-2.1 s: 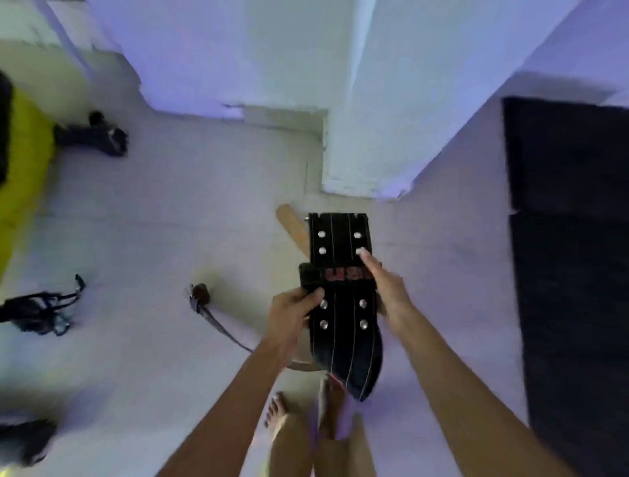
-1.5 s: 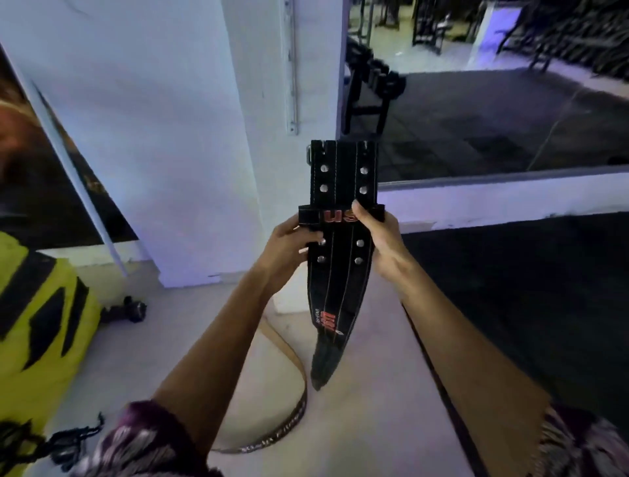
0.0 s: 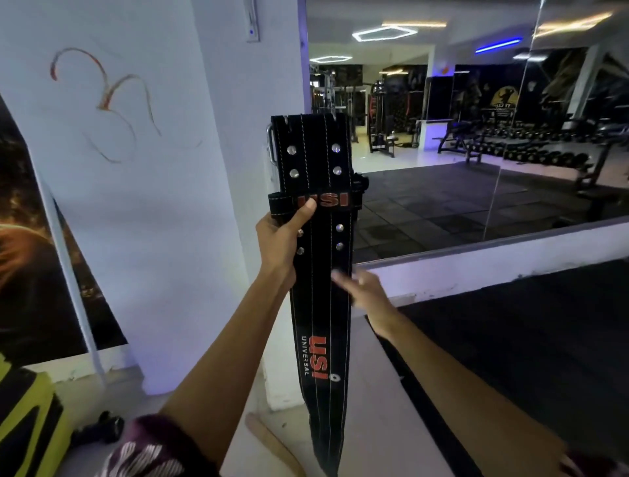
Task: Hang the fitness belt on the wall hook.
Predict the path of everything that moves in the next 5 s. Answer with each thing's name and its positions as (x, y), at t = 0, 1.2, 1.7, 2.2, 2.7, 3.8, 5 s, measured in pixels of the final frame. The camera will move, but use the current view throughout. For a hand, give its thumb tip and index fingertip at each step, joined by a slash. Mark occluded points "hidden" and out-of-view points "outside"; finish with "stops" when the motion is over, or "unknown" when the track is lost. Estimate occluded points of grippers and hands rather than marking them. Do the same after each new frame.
wide black USI fitness belt: (321, 300) (366, 299) (365, 300) (355, 292) (350, 324) (351, 336) (359, 342)
left hand: (315, 203)/(313, 203) (356, 338)/(358, 327) (345, 209)/(340, 205) (335, 197)/(328, 194) (332, 239)/(329, 234) (320, 201)/(340, 199) (311, 186)/(325, 213)
right hand: (330, 274)/(327, 267) (373, 187)/(378, 198) (362, 215)/(364, 205) (358, 325)/(363, 321) (358, 221)/(360, 226) (363, 205)/(345, 199) (349, 204)/(345, 203)

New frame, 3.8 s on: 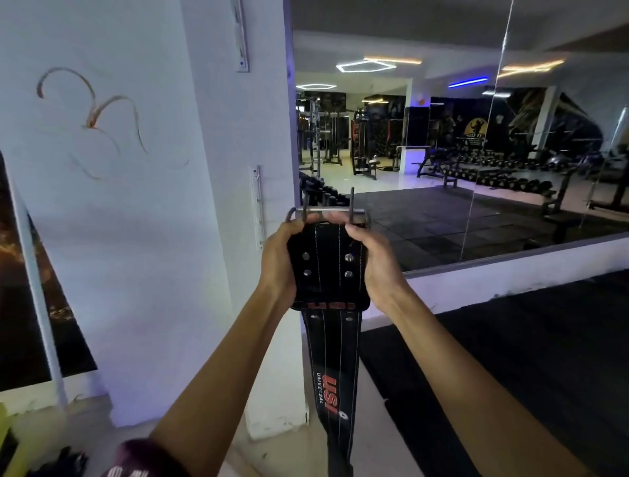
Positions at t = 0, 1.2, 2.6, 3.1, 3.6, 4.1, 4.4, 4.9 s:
wide black USI fitness belt: (333, 354) (339, 364) (244, 123) (252, 129) (256, 151) (254, 183) (257, 186) (262, 300)
left hand: (304, 224)/(323, 222) (296, 210)/(309, 235) (213, 10)/(216, 20) (227, 26)/(223, 35) (222, 80)/(236, 81) (244, 197)/(248, 196) (248, 220)/(251, 219) (218, 361)/(224, 360)
right hand: (344, 228)/(327, 222) (332, 226)/(328, 225) (258, 11)/(258, 25) (243, 24)/(251, 40) (265, 78)/(261, 74) (265, 196)/(259, 198) (265, 217)/(262, 216) (262, 337)/(258, 340)

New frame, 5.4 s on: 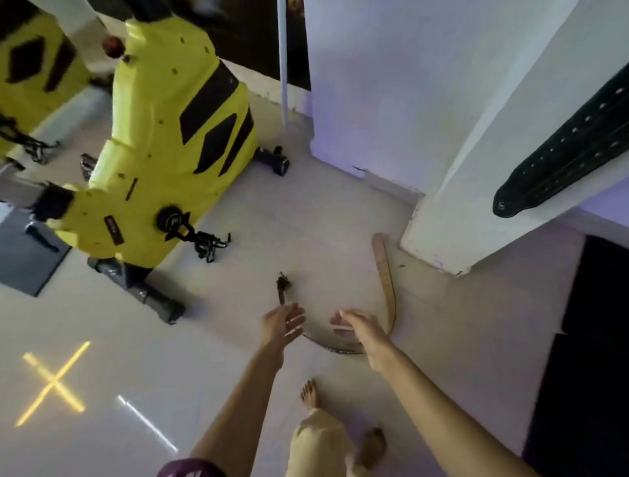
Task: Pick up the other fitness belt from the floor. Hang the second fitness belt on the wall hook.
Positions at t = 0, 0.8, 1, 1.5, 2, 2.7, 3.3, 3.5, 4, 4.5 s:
black Rishi Fitness belt: (339, 350) (335, 331) (295, 327) (284, 251) (438, 294) hidden hidden hidden outside outside
left hand: (294, 309)/(302, 310) (267, 303)/(271, 303) (266, 299)/(272, 299) (294, 203)/(296, 210) (457, 224)/(440, 228) unknown
right hand: (341, 313)/(332, 318) (274, 302)/(277, 306) (281, 300)/(283, 308) (306, 215)/(296, 218) outside unknown

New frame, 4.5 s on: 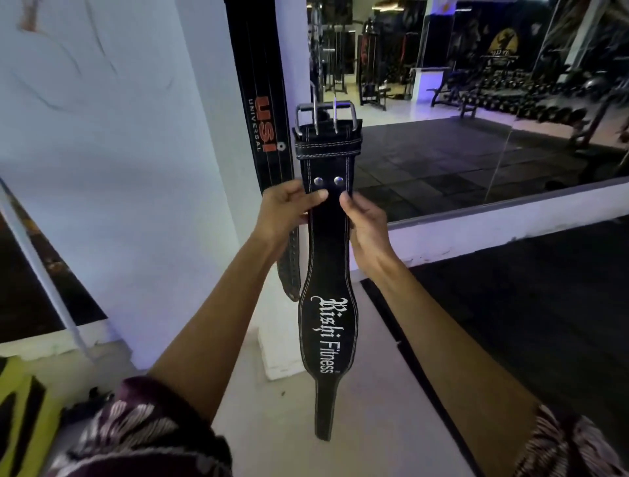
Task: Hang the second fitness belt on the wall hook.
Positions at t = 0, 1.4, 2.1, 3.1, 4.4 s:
black Rishi Fitness belt: (327, 290) (315, 289) (324, 281) (252, 152) outside
left hand: (325, 198)/(327, 187) (304, 187)/(313, 188) (305, 143)/(325, 169) outside/(226, 26) outside
right hand: (339, 198)/(328, 190) (317, 160)/(311, 171) (332, 144)/(311, 156) outside/(247, 23) outside

